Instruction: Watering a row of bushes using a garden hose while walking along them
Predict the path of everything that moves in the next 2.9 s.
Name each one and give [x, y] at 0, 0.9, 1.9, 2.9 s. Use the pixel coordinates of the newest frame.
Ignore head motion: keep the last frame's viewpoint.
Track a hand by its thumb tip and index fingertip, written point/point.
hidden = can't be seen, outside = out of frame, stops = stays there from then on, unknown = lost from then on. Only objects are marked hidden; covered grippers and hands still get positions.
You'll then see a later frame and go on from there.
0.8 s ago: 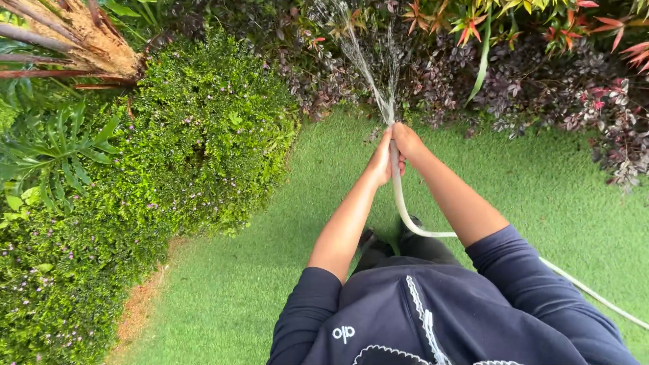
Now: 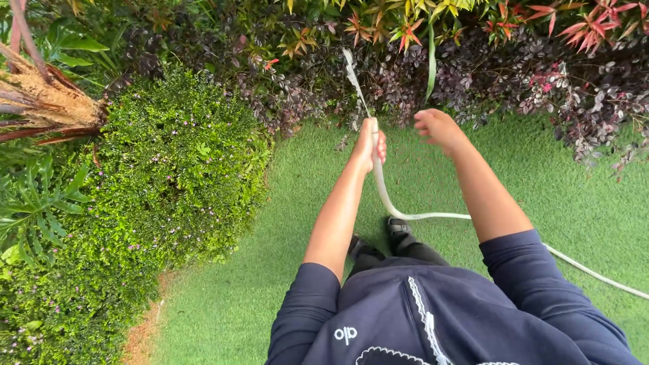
left hand: [374, 119]/[381, 142] [399, 123]/[403, 144] [377, 118]/[388, 140] [365, 118]/[377, 140]
right hand: [418, 114]/[414, 119] [390, 108]/[388, 111] [463, 221]/[469, 216] [461, 244]/[467, 251]

